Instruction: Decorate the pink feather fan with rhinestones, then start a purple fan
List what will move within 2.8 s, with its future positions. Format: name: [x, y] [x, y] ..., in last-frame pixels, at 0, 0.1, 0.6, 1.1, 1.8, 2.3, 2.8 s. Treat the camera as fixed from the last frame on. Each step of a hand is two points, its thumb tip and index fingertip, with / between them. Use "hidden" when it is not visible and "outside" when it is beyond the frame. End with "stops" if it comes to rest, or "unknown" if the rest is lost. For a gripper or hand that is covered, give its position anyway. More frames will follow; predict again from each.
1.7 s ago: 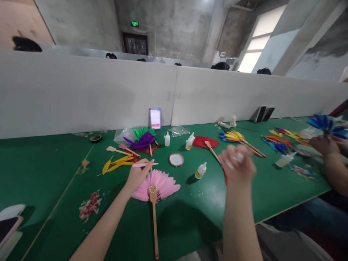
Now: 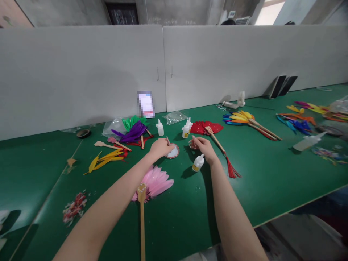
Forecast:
pink tweezers: [168, 141] [169, 142] [167, 141] [163, 142] outside outside [40, 159]
left hand: [172, 147]/[169, 149] [172, 147]/[170, 149] [171, 147]/[168, 150] [170, 145]/[167, 153] [20, 176]/outside [26, 155]/[12, 198] [55, 143]/[46, 177]

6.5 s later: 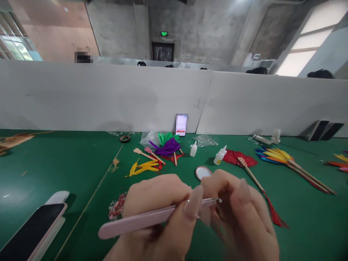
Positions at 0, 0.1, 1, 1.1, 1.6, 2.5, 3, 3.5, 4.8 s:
pink tweezers: [160, 215] [160, 212] [186, 187] [185, 185] [185, 187] [185, 214] [184, 197] [186, 187] [192, 194]
left hand: [196, 195]/[198, 221] [191, 191]/[194, 228] [196, 174]/[197, 206] [193, 173]/[193, 204] [195, 174]/[193, 207] [207, 198]/[193, 236] [200, 180]/[190, 220] [197, 172]/[190, 204] [200, 185]/[198, 210]
right hand: [228, 186]/[209, 212] [221, 190]/[209, 211] [227, 188]/[219, 216] [227, 186]/[217, 215] [230, 186]/[220, 216] [235, 192]/[230, 233] [251, 194]/[227, 225] [228, 187]/[228, 223] [228, 189]/[228, 216]

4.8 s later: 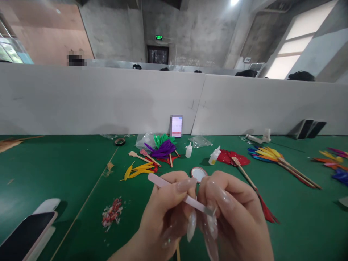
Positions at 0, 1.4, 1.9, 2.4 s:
pink tweezers: [181, 194] hidden [164, 231] [180, 195]
right hand: [213, 188]/[213, 214] [214, 188]/[213, 220] [215, 189]/[210, 221] [219, 185]/[217, 226]

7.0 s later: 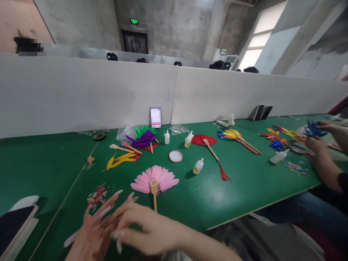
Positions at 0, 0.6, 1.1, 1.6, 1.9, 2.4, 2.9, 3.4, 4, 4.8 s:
pink tweezers: [84, 231] outside [133, 213] [170, 156] [172, 156] [174, 156] [172, 152] [172, 147] [156, 169] [136, 184]
left hand: [102, 221]/[118, 197] outside [148, 205]/[150, 208] [177, 156]/[176, 155] [179, 157]/[178, 155] [178, 156]/[178, 156] [178, 153]/[178, 152] [178, 146]/[176, 148] [173, 173]/[172, 172] [136, 184]/[139, 182]
right hand: [116, 240]/[121, 247] [185, 235]/[183, 259] [191, 208]/[192, 219] [189, 189]/[190, 197] [189, 189]/[190, 198] [189, 189]/[190, 199] [188, 189]/[189, 200] [188, 189]/[190, 199] [176, 166]/[173, 180] [142, 155]/[147, 175]

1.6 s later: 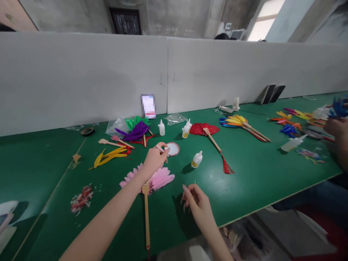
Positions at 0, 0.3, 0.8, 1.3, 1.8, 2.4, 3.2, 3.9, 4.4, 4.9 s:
pink tweezers: [162, 150] [166, 150] [169, 149] [165, 145] [164, 139] [126, 178] [85, 208] [97, 195] [99, 191] [56, 205]
left hand: [170, 150]/[169, 149] [173, 150]/[173, 148] [173, 150]/[173, 149] [172, 146]/[173, 144] [171, 139]/[170, 140] [151, 182]/[151, 179] [82, 211]/[91, 203] [95, 204]/[84, 206] [93, 204]/[87, 201] [67, 198]/[90, 191]
right hand: [184, 188]/[185, 196] [184, 188]/[185, 198] [183, 188]/[185, 199] [183, 189]/[185, 200] [183, 189]/[185, 199] [160, 169]/[156, 188] [91, 164]/[104, 193] [100, 167]/[111, 192] [108, 166]/[108, 190] [120, 158]/[106, 187]

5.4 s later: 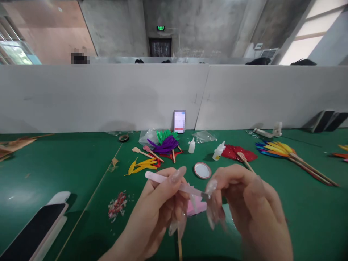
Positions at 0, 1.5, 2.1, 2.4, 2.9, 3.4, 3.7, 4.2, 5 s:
pink tweezers: [177, 186] [138, 179] [123, 179] [127, 178] [127, 177] [127, 178] [129, 177] [133, 177] [133, 177]
left hand: [179, 170]/[180, 191] [141, 166]/[142, 186] [125, 163]/[129, 184] [129, 165]/[127, 188] [130, 165]/[127, 187] [131, 165]/[129, 185] [131, 164]/[135, 180] [136, 162]/[137, 183] [136, 164]/[140, 176]
right hand: [245, 177]/[214, 193] [176, 199]/[184, 183] [170, 190]/[169, 180] [171, 192]/[174, 189] [170, 192]/[172, 174] [170, 181]/[170, 166] [172, 181]/[171, 171] [177, 179]/[175, 172] [180, 178]/[178, 172]

